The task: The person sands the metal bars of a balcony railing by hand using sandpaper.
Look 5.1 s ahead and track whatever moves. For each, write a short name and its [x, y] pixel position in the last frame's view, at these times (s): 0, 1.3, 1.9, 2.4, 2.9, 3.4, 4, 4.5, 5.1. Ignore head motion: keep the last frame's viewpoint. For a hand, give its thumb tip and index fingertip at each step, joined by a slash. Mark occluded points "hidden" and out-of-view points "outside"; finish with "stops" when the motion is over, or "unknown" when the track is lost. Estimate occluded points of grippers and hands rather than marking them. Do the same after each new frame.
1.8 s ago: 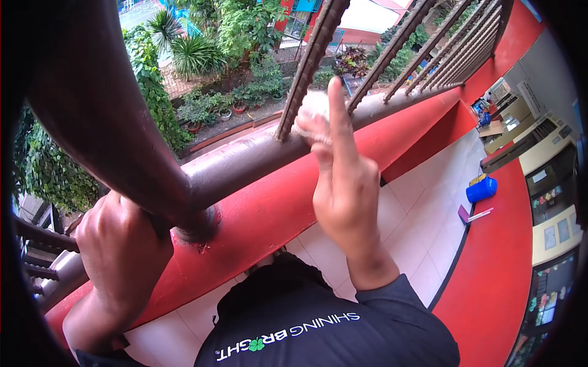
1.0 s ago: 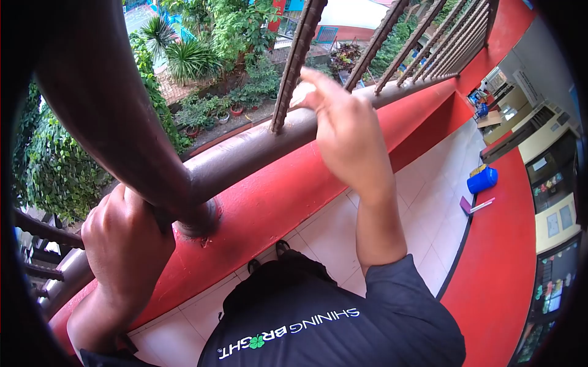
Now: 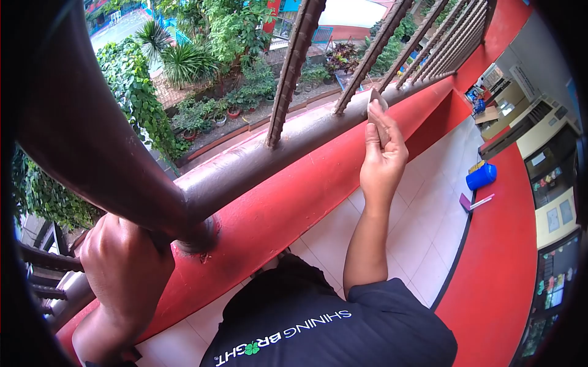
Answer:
small folded piece of sandpaper: [377, 112] [308, 93] [308, 117] [335, 115] [316, 140] [280, 166] [373, 88] [341, 96] hidden
left hand: [154, 223]/[137, 221] [153, 220]/[137, 218] [153, 220]/[135, 215] [154, 222]/[137, 220] [154, 221]/[136, 217] [153, 222]/[138, 216] [153, 224]/[138, 219] [153, 223]/[138, 218] [143, 218]/[136, 217]
right hand: [369, 123]/[377, 99] [324, 98]/[306, 85] [329, 134]/[311, 119] [335, 154]/[330, 120] [322, 182]/[307, 149] [300, 203]/[282, 165] [381, 110]/[373, 89] [365, 122]/[350, 107] [309, 108]/[319, 110]

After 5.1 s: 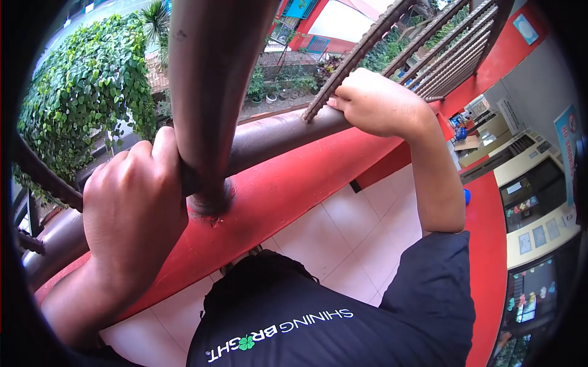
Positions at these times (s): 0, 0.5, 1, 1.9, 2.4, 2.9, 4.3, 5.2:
small folded piece of sandpaper: hidden hidden [336, 99] [333, 113] [269, 114] [250, 117] [245, 114] [247, 112]
right hand: [334, 99]/[338, 103] [341, 104]/[337, 107] [358, 118]/[335, 111] [347, 165]/[324, 118] [302, 164]/[262, 123] [260, 162]/[247, 144] [266, 141]/[260, 134] [288, 141]/[229, 129]

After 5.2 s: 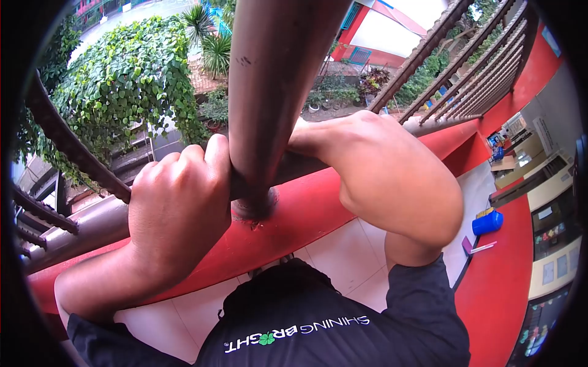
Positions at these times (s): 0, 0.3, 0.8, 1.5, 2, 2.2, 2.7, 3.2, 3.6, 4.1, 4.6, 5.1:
small folded piece of sandpaper: [300, 127] [322, 133] [355, 143] [397, 158] [303, 128] [317, 125] [319, 135] [299, 128] [302, 142] [306, 163] [400, 202] [341, 146]
left hand: [211, 170]/[205, 166] [212, 172]/[206, 169] [211, 172]/[207, 166] [212, 173]/[210, 164] [215, 173]/[209, 167] [216, 175]/[210, 165] [212, 171]/[208, 166] [210, 173]/[206, 171] [208, 172]/[205, 171] [206, 169]/[203, 170] [127, 244]/[80, 235] [74, 199]/[28, 200]
right hand: [335, 157]/[281, 141] [338, 158]/[280, 138] [337, 156]/[287, 146] [417, 176]/[416, 143] [318, 189]/[299, 145] [330, 172]/[315, 132] [334, 152]/[324, 144] [325, 144]/[306, 129] [307, 152]/[281, 146] [322, 205]/[310, 187] [406, 210]/[402, 193] [321, 187]/[334, 146]

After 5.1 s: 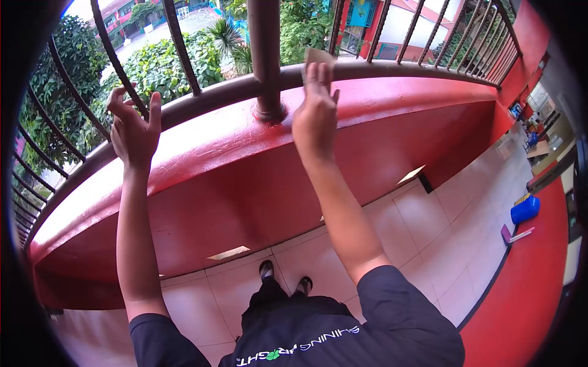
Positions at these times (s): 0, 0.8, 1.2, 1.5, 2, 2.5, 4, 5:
small folded piece of sandpaper: [319, 62] [272, 92] [270, 90] [279, 90] [277, 91] [289, 88] [279, 87] [273, 91]
left hand: [157, 94]/[122, 88] [165, 97]/[137, 91] [163, 99]/[138, 92] [162, 101]/[140, 95] [161, 101]/[140, 92] [162, 100]/[141, 94] [162, 98]/[144, 94] [160, 98]/[143, 98]
right hand: [313, 90]/[315, 63] [249, 109]/[268, 88] [252, 102]/[268, 86] [257, 98]/[274, 82] [255, 100]/[273, 88] [267, 98]/[284, 90] [255, 98]/[270, 94] [249, 104]/[275, 90]

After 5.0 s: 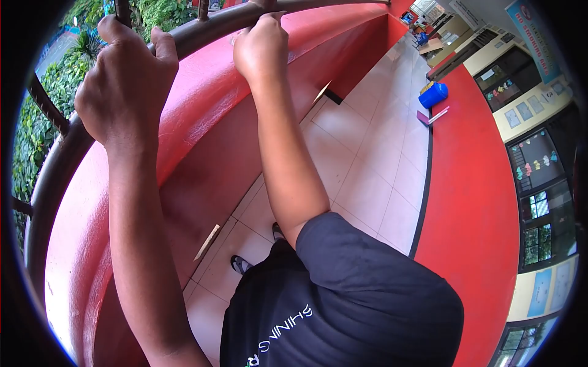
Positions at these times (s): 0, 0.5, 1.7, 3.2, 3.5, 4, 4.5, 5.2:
small folded piece of sandpaper: [277, 16] hidden [278, 14] [350, 25] outside outside stops
left hand: [152, 28]/[115, 42] [153, 30]/[114, 41] [152, 32]/[112, 40] [120, 41]/[100, 38] [215, 30]/outside [226, 19]/[169, 39] [231, 18]/[169, 39] [231, 13]/[172, 35]
right hand: [250, 31]/[271, 16] [248, 32]/[263, 26] [252, 29]/[271, 16] [355, 30]/[351, 21] [300, 1]/outside outside outside [286, 0]/outside

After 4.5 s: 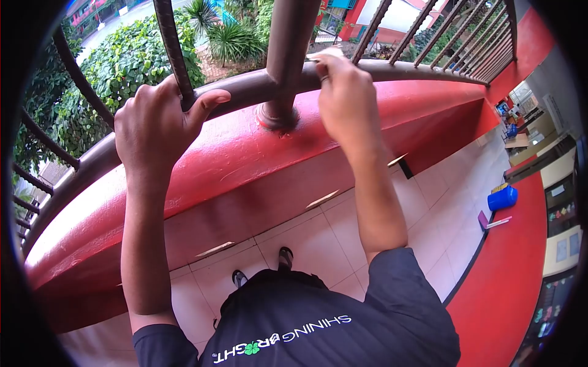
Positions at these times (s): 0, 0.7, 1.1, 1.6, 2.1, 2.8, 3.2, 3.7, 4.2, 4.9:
small folded piece of sandpaper: [325, 55] [319, 60] [322, 57] [389, 112] [415, 110] [383, 68] [344, 68] [363, 69] [385, 58] [374, 60]
left hand: [228, 97]/[168, 106] [228, 90]/[171, 103] [229, 92]/[172, 102] [230, 91]/[175, 101] [227, 96]/[170, 104] [229, 94]/[169, 108] [220, 97]/[169, 100] [219, 91]/[168, 103] [215, 89]/[168, 100] [212, 92]/[164, 104]
right hand: [326, 64]/[316, 60] [318, 74]/[308, 68] [323, 64]/[314, 63] [398, 113]/[385, 109] [424, 119]/[420, 110] [370, 93]/[374, 61] [332, 104]/[325, 72] [351, 98]/[348, 69] [382, 79]/[381, 58] [378, 81]/[369, 63]

